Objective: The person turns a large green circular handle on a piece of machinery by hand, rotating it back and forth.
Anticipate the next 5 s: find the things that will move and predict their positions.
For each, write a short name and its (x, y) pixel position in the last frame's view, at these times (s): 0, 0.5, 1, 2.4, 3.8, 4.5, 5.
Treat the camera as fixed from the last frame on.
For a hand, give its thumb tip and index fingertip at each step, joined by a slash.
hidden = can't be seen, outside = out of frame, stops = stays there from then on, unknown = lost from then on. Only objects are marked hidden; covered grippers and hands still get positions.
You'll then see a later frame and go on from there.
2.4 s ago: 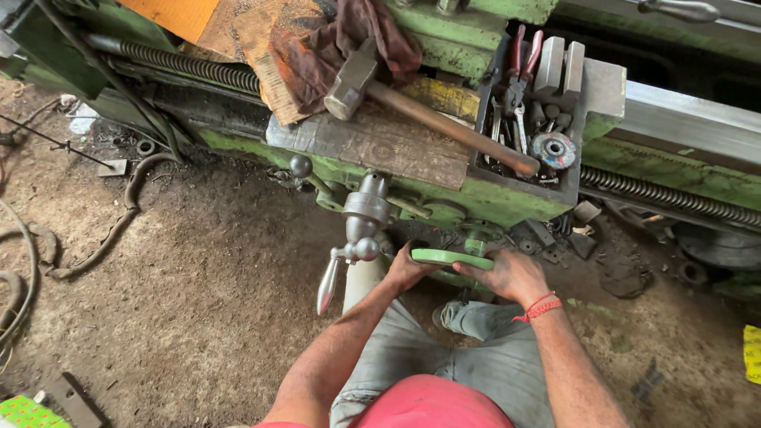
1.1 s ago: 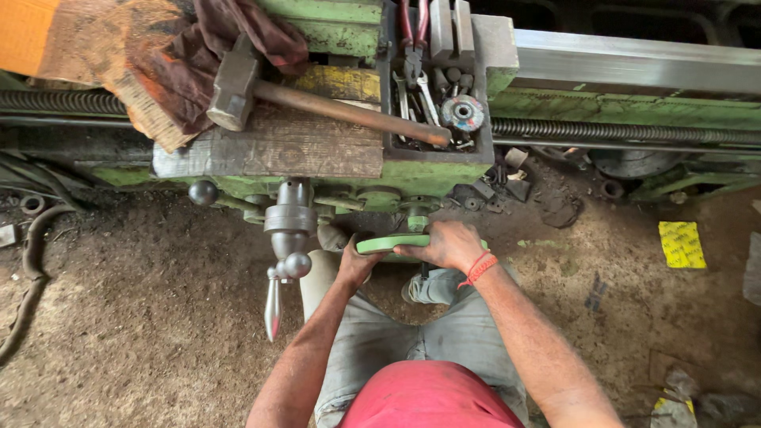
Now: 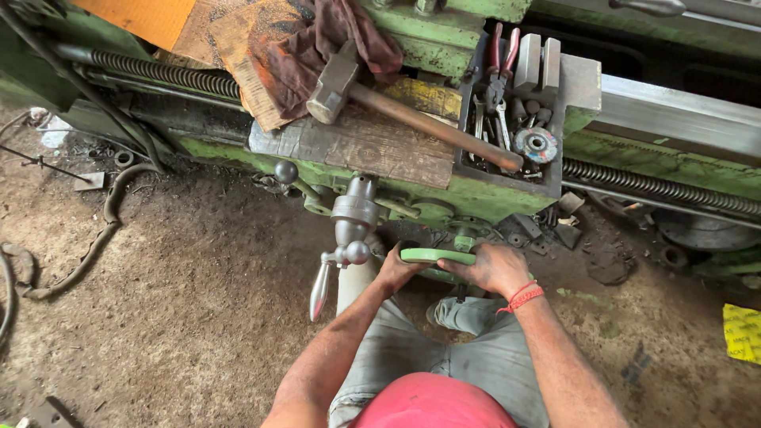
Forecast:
large green handwheel: (455, 259) (459, 262) (462, 264) (465, 267) (462, 264) (476, 269) (473, 272)
right hand: (441, 268)/(466, 261) (441, 269)/(473, 265) (441, 268)/(471, 261) (439, 272)/(478, 272) (435, 271)/(476, 268) (436, 273)/(474, 270) (475, 268)/(483, 260)

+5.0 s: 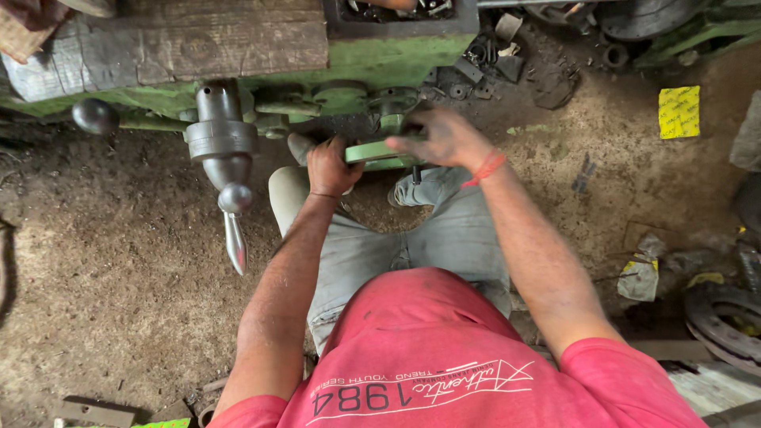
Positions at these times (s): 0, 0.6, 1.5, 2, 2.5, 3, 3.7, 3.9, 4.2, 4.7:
right hand: (392, 146)/(405, 132) (420, 153)/(422, 134) (412, 153)/(421, 137) (411, 155)/(423, 136) (401, 157)/(422, 129) (371, 164)/(387, 144) (355, 167)/(376, 146) (354, 168)/(372, 150) (351, 169)/(369, 152) (351, 171)/(365, 154)

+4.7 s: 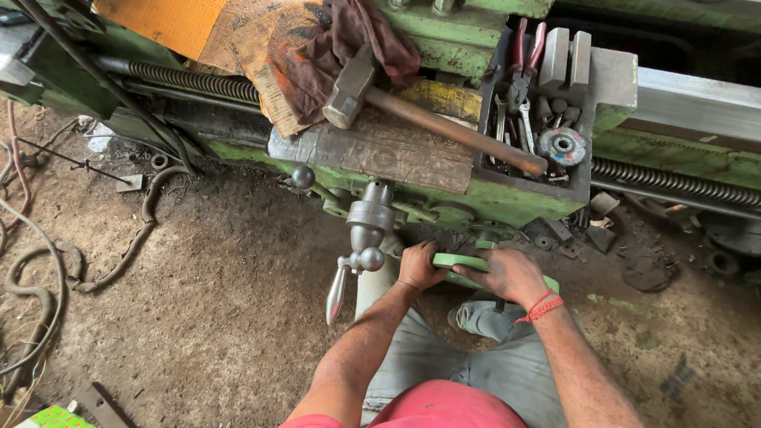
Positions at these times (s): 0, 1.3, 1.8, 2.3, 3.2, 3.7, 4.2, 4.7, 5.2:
right hand: (456, 272)/(469, 263) (454, 275)/(470, 267) (451, 275)/(475, 268) (449, 275)/(470, 269) (457, 274)/(483, 277) (448, 276)/(476, 277) (446, 279)/(474, 280) (434, 269)/(465, 268) (437, 272)/(458, 265)

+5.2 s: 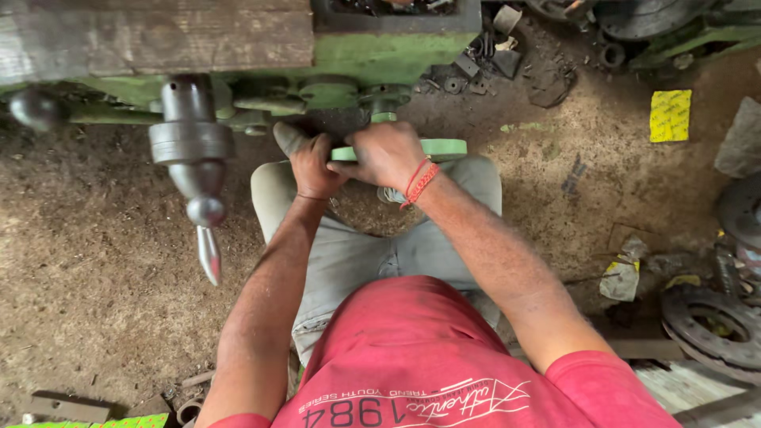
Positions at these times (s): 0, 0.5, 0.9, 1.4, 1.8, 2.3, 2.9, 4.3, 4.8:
large green handwheel: (395, 150) (390, 152) (368, 154) (386, 147) (375, 154) (389, 151) (395, 145) (385, 149) (383, 147)
left hand: (345, 153)/(331, 146) (335, 168)/(323, 145) (357, 174)/(354, 133) (325, 128)/(327, 128) (391, 140)/(389, 136) (339, 133)/(341, 133) (314, 134)/(322, 129) (345, 152)/(332, 138) unknown
right hand: (333, 170)/(357, 152) (325, 171)/(360, 154) (351, 154)/(360, 145) (345, 154)/(362, 148) (348, 153)/(344, 140) (335, 164)/(350, 156) (331, 165)/(349, 151) (395, 160)/(404, 135) (409, 155)/(427, 124)

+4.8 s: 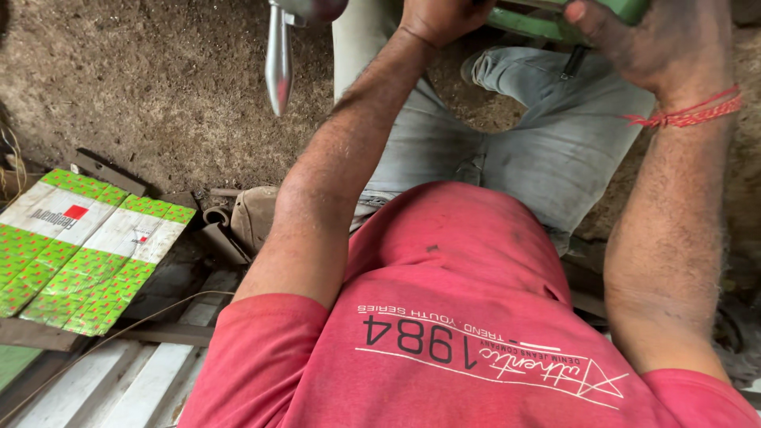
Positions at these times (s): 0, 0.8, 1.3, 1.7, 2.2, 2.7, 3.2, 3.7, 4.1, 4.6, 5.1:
large green handwheel: (559, 14) (544, 26) (530, 24) (531, 25) (526, 32) (513, 25) (515, 18) (517, 17) (517, 17) (514, 12) (517, 25)
right hand: (597, 38)/outside (552, 39)/outside (545, 32)/outside (538, 35)/(572, 2) (539, 42)/(567, 5) (526, 32)/outside (527, 31)/(555, 2) (524, 29)/(552, 1) (522, 29)/outside (521, 25)/outside (518, 35)/outside

